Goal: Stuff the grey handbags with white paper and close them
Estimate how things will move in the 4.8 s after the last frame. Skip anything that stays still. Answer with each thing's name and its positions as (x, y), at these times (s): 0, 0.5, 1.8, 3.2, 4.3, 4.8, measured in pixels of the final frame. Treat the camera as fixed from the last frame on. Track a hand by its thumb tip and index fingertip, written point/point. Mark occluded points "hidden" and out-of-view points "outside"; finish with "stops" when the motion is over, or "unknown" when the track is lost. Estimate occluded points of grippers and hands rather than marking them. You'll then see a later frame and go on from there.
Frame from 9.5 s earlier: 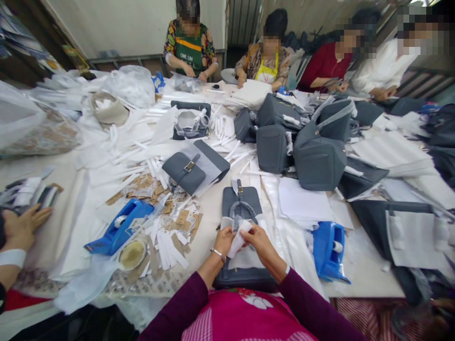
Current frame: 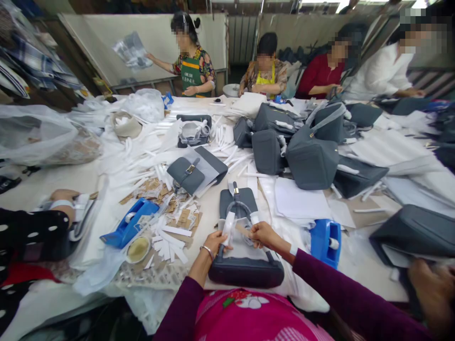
white paper handle wrap: (228, 226) (228, 226) (218, 230) hidden (231, 225) (231, 232)
small clear plastic piece: (243, 230) (233, 234) (217, 229) hidden hidden hidden
left hand: (231, 234)/(229, 236) (228, 232)/(220, 231) (231, 233)/(229, 231) (224, 230)/(226, 232) (230, 234)/(228, 233) (234, 237)/(226, 239)
right hand: (251, 237)/(251, 238) (238, 238)/(235, 239) (225, 231)/(224, 235) (222, 235)/(225, 238) (329, 230)/(326, 240) unknown

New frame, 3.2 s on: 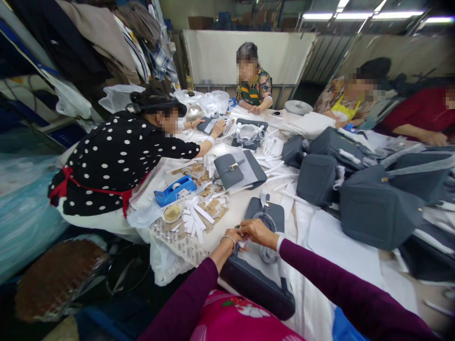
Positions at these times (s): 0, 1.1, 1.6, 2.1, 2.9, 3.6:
grey handbag with wrapped handle: (260, 258) (261, 254) (264, 256) (266, 268) (264, 255) (258, 253)
white paper handle wrap: hidden (254, 231) (254, 236) (257, 239) (256, 234) (244, 230)
piece of clear tape: hidden hidden hidden hidden (299, 297) (246, 229)
left hand: (246, 231)/(247, 235) (251, 238)/(249, 236) (256, 242)/(247, 239) (260, 246)/(250, 244) (256, 239)/(246, 232) (249, 238)/(246, 226)
right hand: (244, 235)/(245, 238) (375, 293)/(366, 303) unknown

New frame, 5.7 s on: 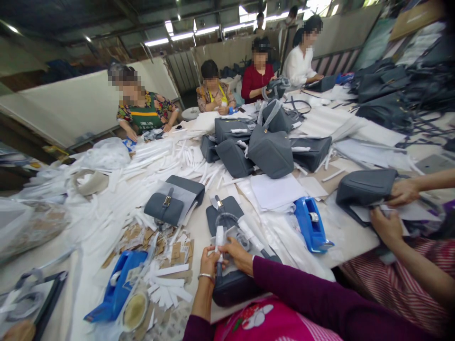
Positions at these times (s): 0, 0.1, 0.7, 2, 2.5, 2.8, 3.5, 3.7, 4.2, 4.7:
white paper handle wrap: (220, 241) (219, 241) hidden (219, 251) stops
thin white tie string: hidden hidden hidden hidden (117, 254) (132, 245) (144, 247) (147, 245) (149, 248) (146, 252)
left hand: (221, 249)/(215, 248) (222, 250)/(218, 250) (222, 221)/(225, 213) unknown
right hand: (220, 248)/(222, 237) (224, 250)/(224, 238) (229, 218)/(225, 215) (232, 215)/(241, 223) (198, 230)/(195, 227) (161, 240)/(144, 225) (167, 231)/(165, 237) (171, 230)/(166, 239) (175, 238)/(161, 229) (165, 249)/(165, 257)

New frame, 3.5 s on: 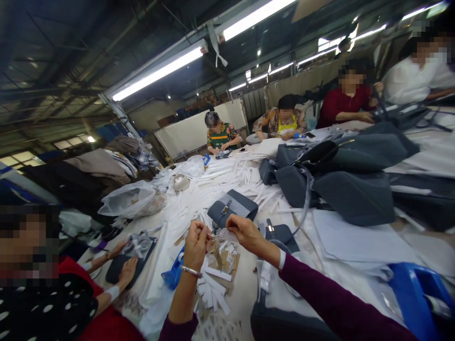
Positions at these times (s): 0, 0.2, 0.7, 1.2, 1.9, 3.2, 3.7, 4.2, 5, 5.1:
thin white tie string: (217, 233) (220, 232) (222, 234) (220, 236) (252, 229) hidden hidden (290, 244) stops
left hand: (210, 226)/(205, 231) (212, 227)/(207, 231) (217, 229)/(214, 234) (215, 227)/(214, 231) (247, 220)/(243, 212) unknown
right hand: (231, 229)/(230, 232) (235, 228)/(230, 234) (236, 236)/(229, 225) (228, 242)/(227, 247) (257, 240)/(252, 241) unknown

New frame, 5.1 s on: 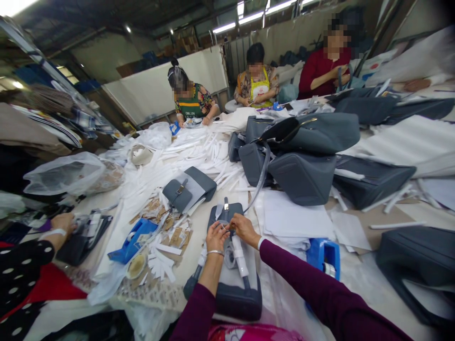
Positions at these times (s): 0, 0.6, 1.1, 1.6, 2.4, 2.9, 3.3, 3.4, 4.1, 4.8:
thin white tie string: (228, 227) (225, 229) (236, 231) (241, 228) (223, 236) hidden hidden hidden hidden hidden
long grey bag strap: (259, 186) (259, 186) (259, 186) (259, 186) (268, 193) (289, 197) stops
left hand: (224, 229)/(219, 224) (220, 234)/(225, 234) (226, 230)/(235, 223) (233, 227)/(237, 229) (213, 245)/(221, 240) (217, 258)/(223, 252) (221, 271)/(225, 263) (220, 271)/(223, 268) (214, 287)/(217, 289) (209, 288)/(215, 290)
right hand: (234, 226)/(231, 229) (232, 234)/(226, 229) (244, 233)/(240, 232) (253, 228)/(250, 228) (264, 198)/(264, 199) (273, 242)/(264, 235) (254, 278)/(249, 271) unknown

